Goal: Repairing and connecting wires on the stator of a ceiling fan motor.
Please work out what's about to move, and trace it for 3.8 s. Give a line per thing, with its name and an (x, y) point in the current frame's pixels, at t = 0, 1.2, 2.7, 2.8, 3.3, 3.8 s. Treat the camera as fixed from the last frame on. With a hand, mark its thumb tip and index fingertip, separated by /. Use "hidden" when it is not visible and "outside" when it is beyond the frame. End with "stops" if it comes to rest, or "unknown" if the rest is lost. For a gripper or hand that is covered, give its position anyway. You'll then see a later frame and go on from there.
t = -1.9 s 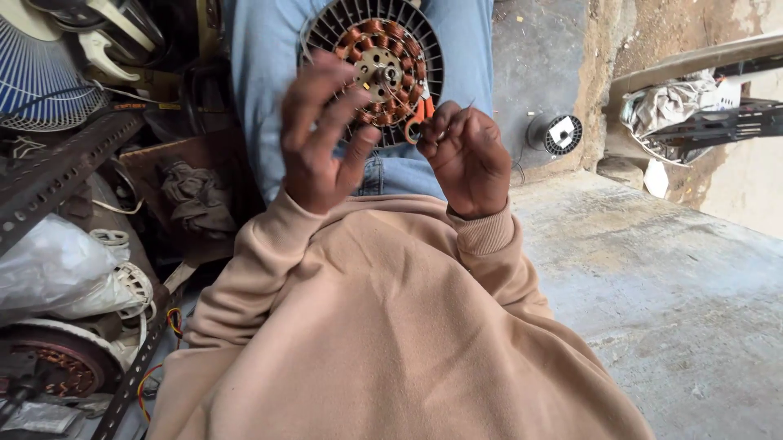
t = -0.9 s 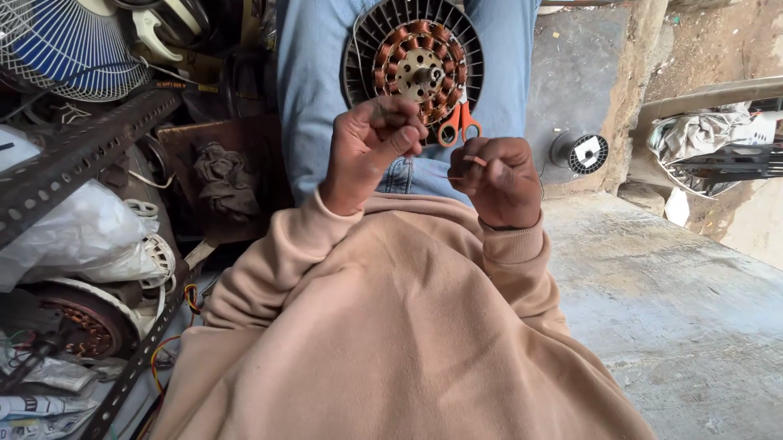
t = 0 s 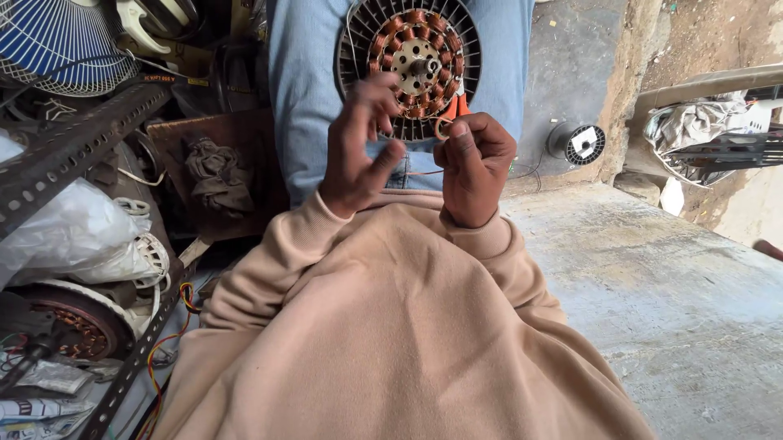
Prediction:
thin lead wire: (426, 172) (428, 162) (411, 151) (413, 153) (417, 152) (420, 147)
left hand: (399, 143)/(399, 95) (413, 125)/(414, 119) (393, 118)/(400, 130) (392, 129)/(403, 126) (412, 133)/(412, 139) (413, 131)/(410, 131)
right hand: (460, 125)/(452, 132) (443, 113)/(447, 118) (419, 159)/(432, 144) (420, 162)/(433, 146) (418, 157)/(430, 147) (425, 152)/(439, 142)

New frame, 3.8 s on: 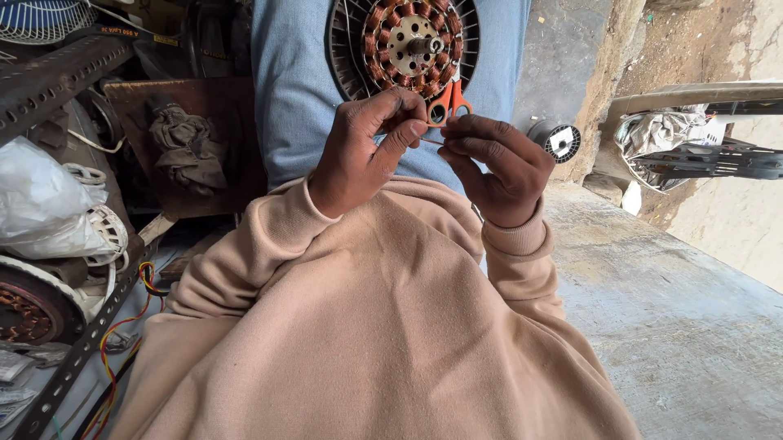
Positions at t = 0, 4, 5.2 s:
white insulation sleeve: (350, 29) hidden (434, 80)
left hand: (430, 124)/(424, 123) outside (411, 43)/(391, 36)
right hand: (437, 148)/(454, 138) outside (417, 154)/(406, 117)

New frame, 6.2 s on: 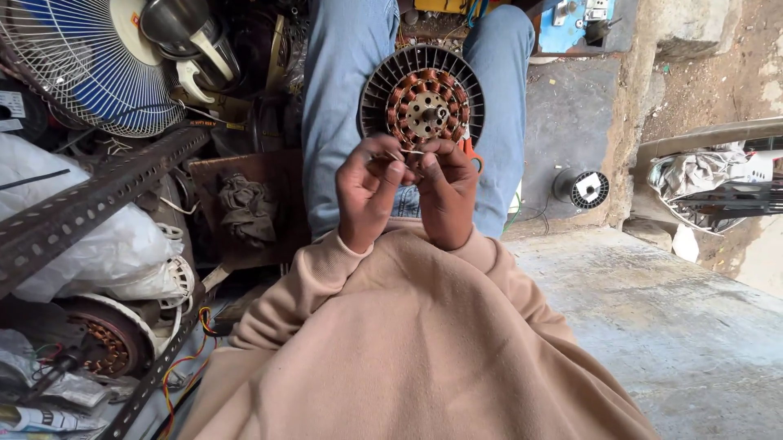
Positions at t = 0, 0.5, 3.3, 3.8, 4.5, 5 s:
left hand: (400, 164)/(397, 147) (411, 154)/(407, 130) unknown
right hand: (428, 157)/(422, 148) (442, 150)/(444, 143) unknown

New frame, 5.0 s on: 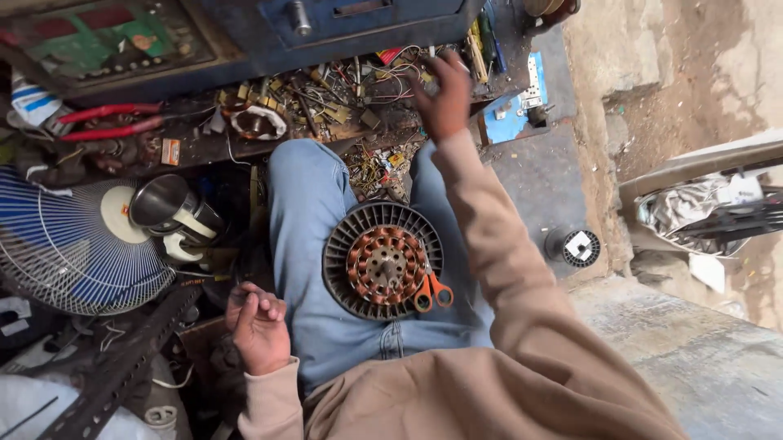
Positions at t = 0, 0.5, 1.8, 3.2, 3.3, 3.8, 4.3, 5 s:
copper-wound fan stator: (387, 265) (387, 265) (387, 265) (397, 259) (398, 259) (397, 254) (386, 246) (381, 249)
left hand: (251, 295)/(252, 288) (324, 314)/(311, 295) (328, 291)/(321, 262) (314, 293)/(307, 265) (315, 293)/(308, 265) (319, 283)/(312, 261) (304, 275)/(298, 256) (302, 275)/(295, 256)
right hand: (410, 78)/(422, 68) (516, 247)/(528, 238) (414, 316)/(424, 285) (416, 301)/(438, 254) (416, 297)/(443, 248) (418, 284)/(430, 250) (415, 274)/(425, 237) (410, 276)/(424, 238)

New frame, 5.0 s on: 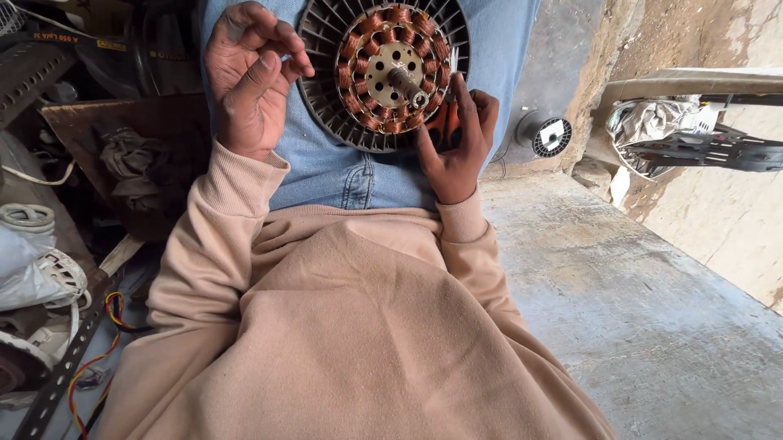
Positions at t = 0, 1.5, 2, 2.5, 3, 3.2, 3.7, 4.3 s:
left hand: (276, 57)/(268, 21) (277, 56)/(272, 20) (384, 119)/(371, 93) (393, 127)/(391, 116) (395, 129)/(395, 117) (394, 128)/(393, 116) (377, 134)/(380, 118) (388, 138)/(386, 136)
right hand: (418, 123)/(459, 75) (421, 124)/(459, 74) (426, 138)/(451, 108) (414, 143)/(420, 128) (412, 143)/(420, 130) (412, 142)/(421, 130) (420, 123)/(432, 100) (432, 122)/(438, 109)

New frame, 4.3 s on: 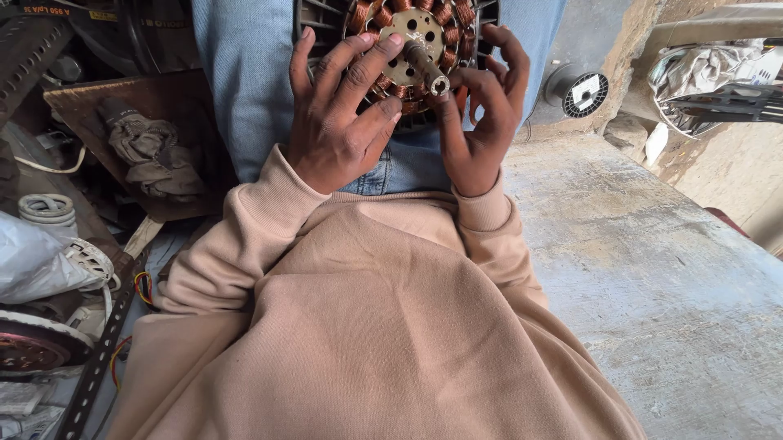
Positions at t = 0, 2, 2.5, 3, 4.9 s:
copper-wound fan stator: (409, 45) (425, 35) (453, 37) stops
left hand: (394, 114)/(392, 112) (408, 104)/(410, 89) (390, 92)/(383, 74) (373, 115)/(357, 87) (312, 50)/(300, 39)

